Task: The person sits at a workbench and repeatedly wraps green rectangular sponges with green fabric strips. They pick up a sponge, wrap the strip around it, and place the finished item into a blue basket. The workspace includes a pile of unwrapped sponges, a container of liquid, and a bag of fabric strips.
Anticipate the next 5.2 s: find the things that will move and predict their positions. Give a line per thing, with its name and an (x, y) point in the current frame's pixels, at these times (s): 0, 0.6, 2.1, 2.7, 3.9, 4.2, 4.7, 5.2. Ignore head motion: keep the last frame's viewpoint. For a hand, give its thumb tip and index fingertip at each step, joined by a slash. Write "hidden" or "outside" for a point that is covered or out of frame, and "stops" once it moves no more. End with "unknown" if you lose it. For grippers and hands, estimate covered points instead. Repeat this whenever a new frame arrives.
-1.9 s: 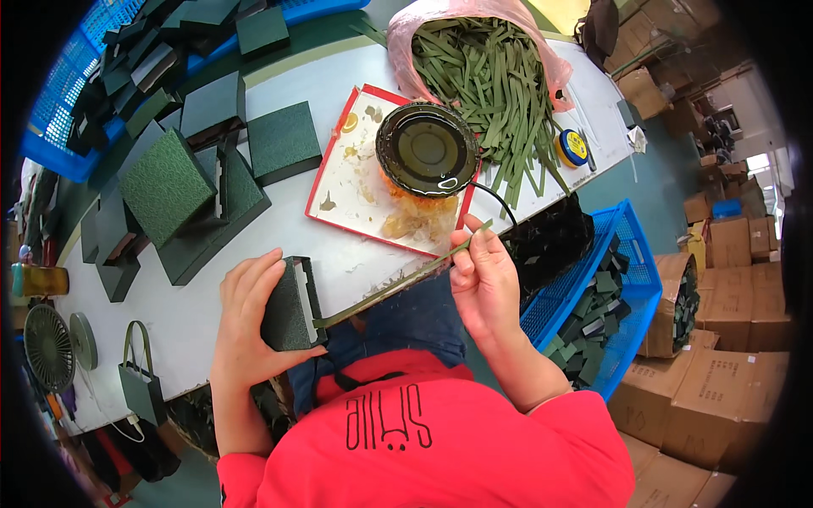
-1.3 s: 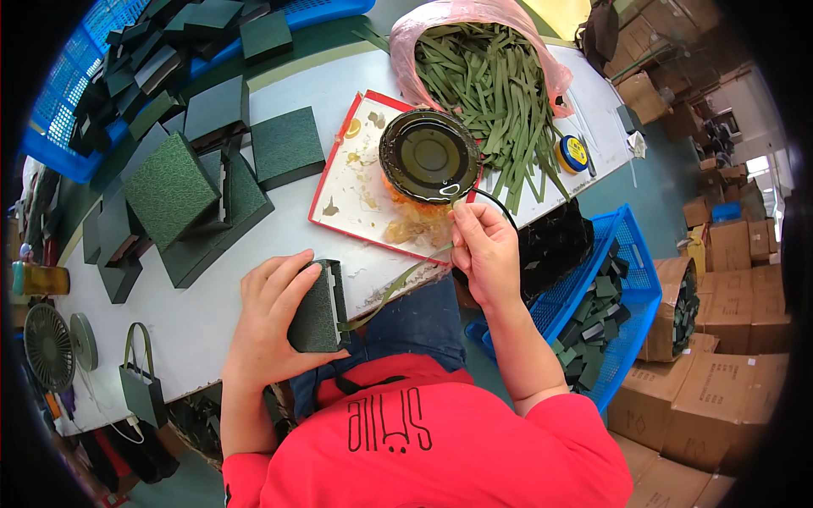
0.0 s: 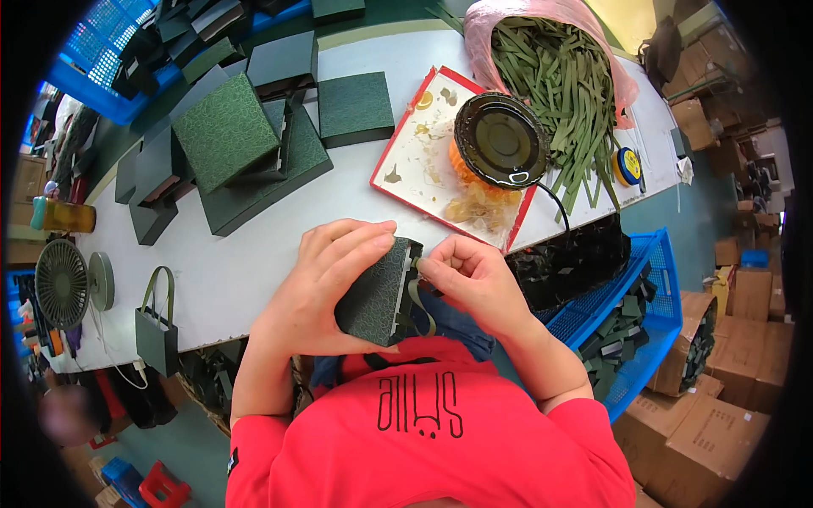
dark green textured box: (379, 295) (379, 300) (368, 281) (334, 255) (315, 243) (317, 241) (314, 244) (333, 250)
green fabric strip: (427, 317) (420, 323) (449, 273) (429, 242) (312, 234) (312, 232) (310, 234) (324, 270)
green fabric strip: hidden hidden hidden hidden (560, 222) (517, 205) (519, 193) (510, 225)
left hand: (391, 341)/(394, 241) (391, 341)/(401, 259) (382, 319)/(382, 235) (347, 298)/(348, 227) (322, 286)/(326, 240) (325, 283)/(330, 234) (324, 286)/(333, 228) (343, 294)/(342, 218)
right hand: (424, 265)/(424, 273) (416, 274)/(423, 280) (449, 246)/(442, 241) (498, 254)/(499, 248) (561, 232)/(554, 214) (522, 210)/(514, 217) (518, 190)/(516, 204) (510, 229)/(510, 237)

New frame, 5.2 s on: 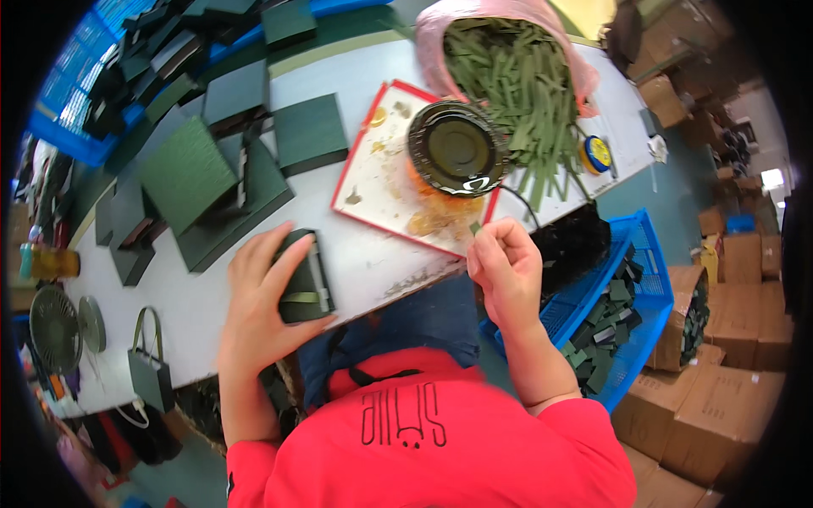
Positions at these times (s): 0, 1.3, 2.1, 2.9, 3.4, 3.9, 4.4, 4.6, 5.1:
dark green textured box: (304, 277) (343, 305) (330, 306) (323, 302) (328, 300) (328, 302) (338, 322) (341, 324) (346, 326)
green fabric strip: (297, 297) (346, 331) (322, 336) (314, 326) (319, 325) (320, 327) (329, 344) (332, 344) (344, 350)
green fabric strip: (475, 234) hidden (412, 296) (419, 286) (424, 273) (424, 279) (406, 336) (404, 337) (397, 333)
left hand: (319, 318)/(308, 245) (353, 341)/(371, 277) (347, 347)/(341, 271) (331, 342)/(324, 267) (342, 339)/(335, 270) (343, 340)/(336, 271) (356, 355)/(351, 270) (359, 357)/(357, 273) (354, 356)/(372, 284)
right hand: (475, 238)/(476, 246) (368, 326)/(378, 331) (461, 267)/(438, 254) (491, 217)/(477, 221) (482, 197)/(477, 217) (483, 201)/(481, 219) (394, 294)/(399, 302) (381, 288)/(389, 300) (378, 292)/(395, 305)

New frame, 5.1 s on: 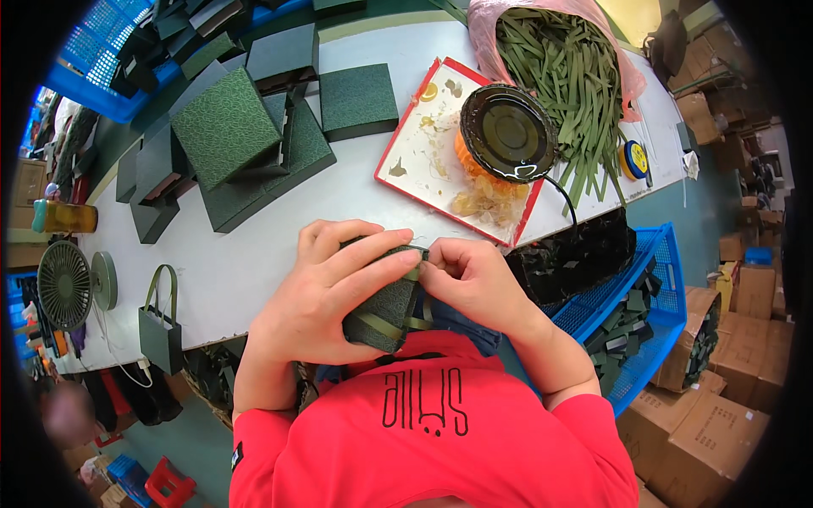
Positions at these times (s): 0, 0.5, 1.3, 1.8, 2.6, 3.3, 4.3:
dark green textured box: (382, 298) (383, 294) (302, 272) (134, 328) (152, 345) stops
dark green textured box: (225, 127) (225, 127) (225, 127) (225, 127) (238, 113) (315, 248) (326, 241)
green fabric strip: (375, 324) (370, 317) (299, 282) (151, 287) (155, 268) stops
green fabric strip: (427, 312) (433, 299) (397, 254) (167, 241) (174, 271) stops
green fabric strip: hidden hidden hidden hidden (632, 141) (541, 207) (530, 194)
left hand: (382, 332)/(413, 257) (386, 327)/(403, 244) (324, 315)/(310, 245) (178, 315)/(122, 289) (248, 129)/(204, 82) (304, 267)/(315, 196) (341, 279)/(305, 192)
right hand: (413, 268)/(429, 283) (442, 250)/(426, 262) (623, 189)/(615, 200) (643, 187)/(638, 195) (638, 163)/(636, 173) (544, 211)/(540, 198) (535, 185)/(538, 202)

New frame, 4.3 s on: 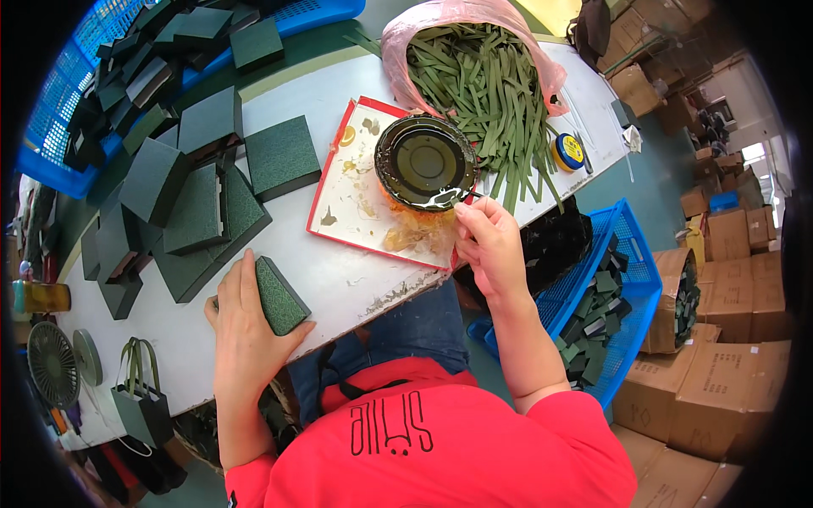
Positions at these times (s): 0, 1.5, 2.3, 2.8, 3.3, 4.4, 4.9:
dark green textured box: (277, 297) (315, 323) (332, 329) (316, 322) (332, 313) (300, 321) (320, 318)
green fabric strip: (460, 216) (360, 330) (366, 330) (370, 329) hidden (409, 294) (403, 285)
left hand: (298, 329)/(249, 254) (320, 360)/(322, 278) (321, 361)/(343, 294) (320, 353)/(323, 277) (329, 344)/(340, 279) (307, 359)/(289, 284) (323, 355)/(317, 281)
right hand: (462, 206)/(469, 222) (362, 337)/(372, 336) (361, 348)/(378, 350) (369, 311)/(365, 320) (365, 323)/(367, 311) (490, 240)/(472, 238) (454, 214)/(440, 229)

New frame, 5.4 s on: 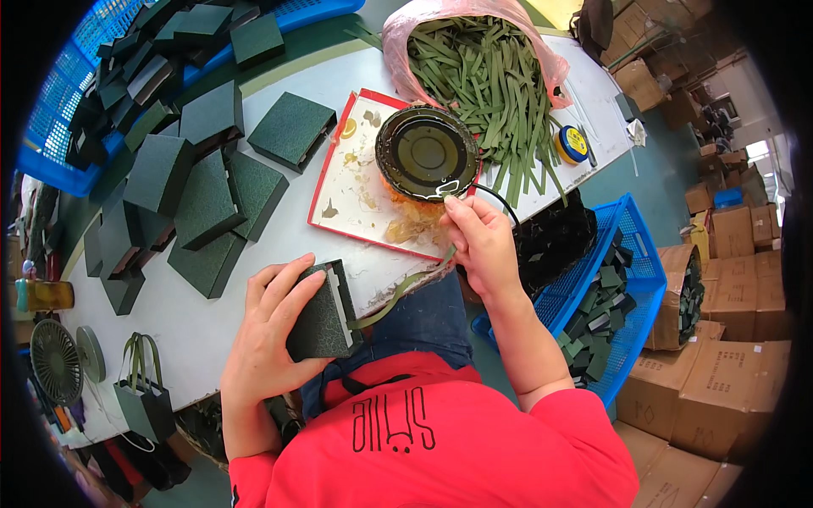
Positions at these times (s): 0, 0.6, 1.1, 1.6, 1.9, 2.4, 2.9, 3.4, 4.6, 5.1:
dark green textured box: (323, 312) (337, 328) (338, 328) (340, 328) (332, 324) (340, 332) (331, 320) (273, 305) (302, 296) (302, 297)
green fabric strip: (409, 282) (403, 344) (403, 353) (396, 342) (415, 307) (394, 341) (392, 301) (295, 224) (304, 314) (306, 314)
left hand: (326, 351)/(321, 277) (334, 362)/(340, 275) unknown
right hand: (451, 199)/(444, 220) (393, 297)/(392, 306) (379, 299)/(385, 313) (373, 299)/(382, 304) (414, 252)/(398, 250) (374, 303)/(383, 289) (393, 302)/(380, 272) (590, 195)/(574, 210) (467, 218)/(460, 212) (458, 200)/(456, 214)

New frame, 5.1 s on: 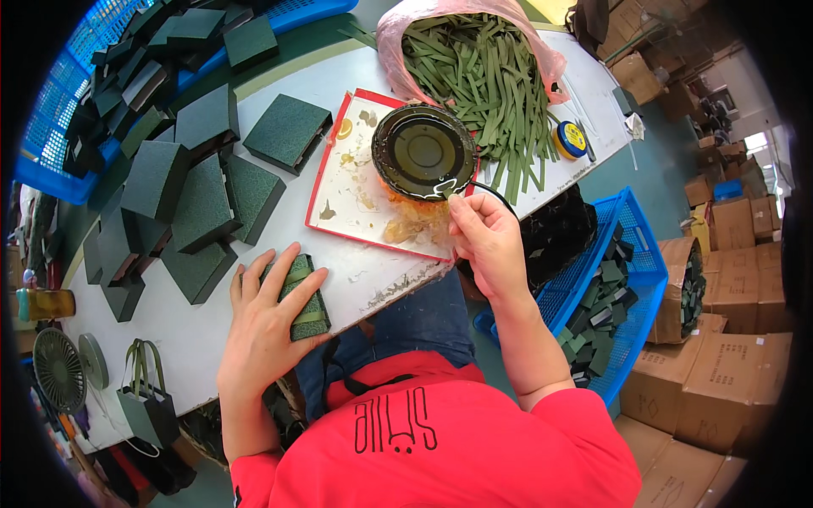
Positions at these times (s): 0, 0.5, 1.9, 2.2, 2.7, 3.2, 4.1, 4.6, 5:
dark green textured box: (302, 298) (302, 297) (330, 310) (318, 306) (317, 311) (296, 321) (326, 314) stops
green fabric strip: (306, 316) (306, 314) (328, 333) (314, 330) (311, 342) (286, 349) (317, 344) stops
green fabric strip: (453, 203) (453, 206) hidden (376, 313) (371, 323) (407, 293) (417, 292) stops
left hand: (319, 338)/(322, 276) (319, 337)/(319, 275) (339, 339)/(336, 263) (333, 339)/(318, 255) (340, 342)/(315, 258) (325, 361)/(287, 272) (339, 352)/(329, 273) stops
right hand: (457, 199)/(455, 212) (457, 201)/(465, 215) (363, 324)/(370, 330) (413, 269)/(403, 269) (376, 347)/(348, 334) (487, 240)/(464, 229) (447, 203)/(437, 217) (445, 199)/(440, 220) (452, 201)/(443, 219)

